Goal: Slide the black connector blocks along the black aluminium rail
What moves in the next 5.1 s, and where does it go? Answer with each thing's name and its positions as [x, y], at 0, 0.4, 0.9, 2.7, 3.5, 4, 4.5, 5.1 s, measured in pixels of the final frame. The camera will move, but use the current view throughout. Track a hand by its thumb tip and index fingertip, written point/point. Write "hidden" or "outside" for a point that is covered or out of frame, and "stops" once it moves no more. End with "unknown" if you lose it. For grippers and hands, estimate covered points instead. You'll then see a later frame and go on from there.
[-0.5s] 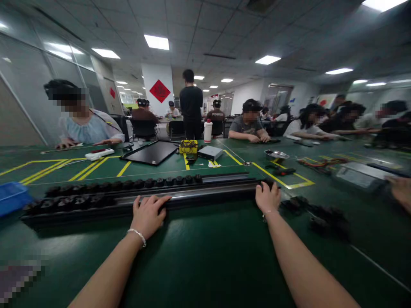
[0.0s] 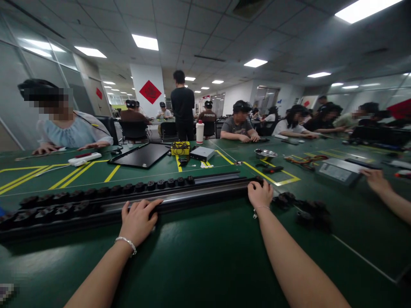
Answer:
black connector block: [258, 180] [259, 179] [261, 180] [268, 178] [268, 179] [276, 176] [279, 184] hidden
right hand: [251, 185]/[250, 183] [254, 182]/[252, 182] [256, 183]/[253, 183] [264, 179]/[260, 178] [264, 180]/[261, 178] [271, 179]/[269, 177] [276, 184]/[281, 184] [265, 194]/[272, 192]

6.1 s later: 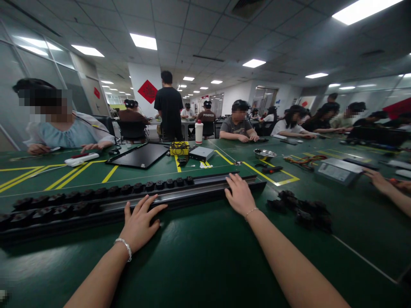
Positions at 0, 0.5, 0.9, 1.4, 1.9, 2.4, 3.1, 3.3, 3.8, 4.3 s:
black connector block: [82, 209] [84, 207] [85, 209] [93, 209] [95, 210] [97, 210] [99, 209] stops
left hand: [155, 219]/[165, 206] [117, 206]/[98, 199] [111, 203]/[91, 202] [108, 205]/[94, 203] [108, 204]/[96, 205] [108, 205]/[98, 205] [109, 204]/[103, 205] [108, 204]/[105, 207] stops
right hand: [229, 190]/[227, 180] [220, 197]/[217, 189] [216, 199]/[214, 186] [186, 207]/[185, 192] [193, 207]/[187, 193] [193, 208]/[187, 193] unknown

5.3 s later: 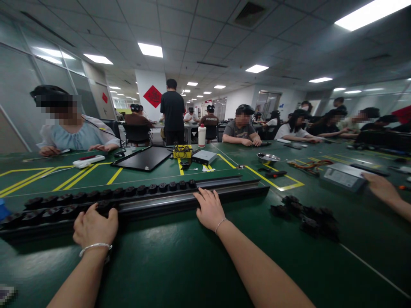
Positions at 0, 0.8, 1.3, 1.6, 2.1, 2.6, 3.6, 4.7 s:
left hand: [113, 206]/[96, 204] [113, 207]/[99, 204] [113, 206]/[103, 203] [115, 203]/[105, 203] [114, 203]/[104, 204] [117, 202]/[107, 204] [118, 204]/[103, 200] [118, 205]/[109, 200]

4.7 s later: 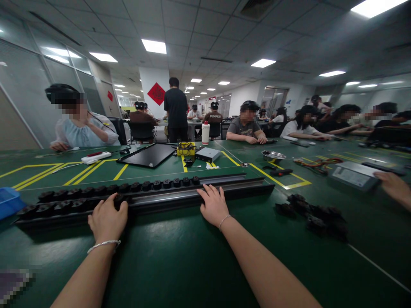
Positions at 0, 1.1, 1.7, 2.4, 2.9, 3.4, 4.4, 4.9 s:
left hand: [124, 200]/[116, 195] [125, 199]/[120, 195] [126, 198]/[120, 194] [126, 198]/[121, 195] [126, 198]/[121, 194] [127, 198]/[123, 195] stops

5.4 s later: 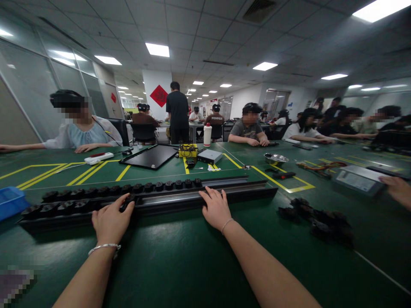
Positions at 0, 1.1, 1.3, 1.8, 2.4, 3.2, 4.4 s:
black connector block: [128, 203] [130, 202] [130, 202] [130, 202] [132, 202] [134, 202] [139, 201]
left hand: [133, 200]/[128, 196] [134, 201]/[128, 196] [134, 200]/[129, 195] [135, 201]/[130, 196] [136, 201]/[132, 195] [138, 201]/[133, 195] [142, 203]/[138, 194]

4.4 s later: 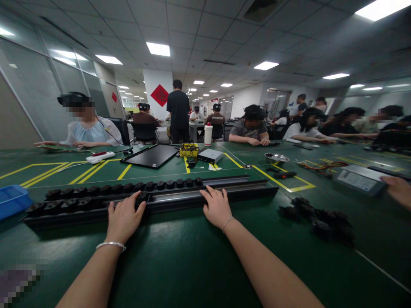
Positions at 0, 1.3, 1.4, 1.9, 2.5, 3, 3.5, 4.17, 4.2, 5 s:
left hand: [143, 202]/[139, 193] [145, 201]/[143, 192] [145, 202]/[143, 191] [151, 205]/[153, 197] [151, 205]/[154, 196] [150, 206]/[153, 194] [149, 205]/[144, 190] [148, 204]/[145, 194] stops

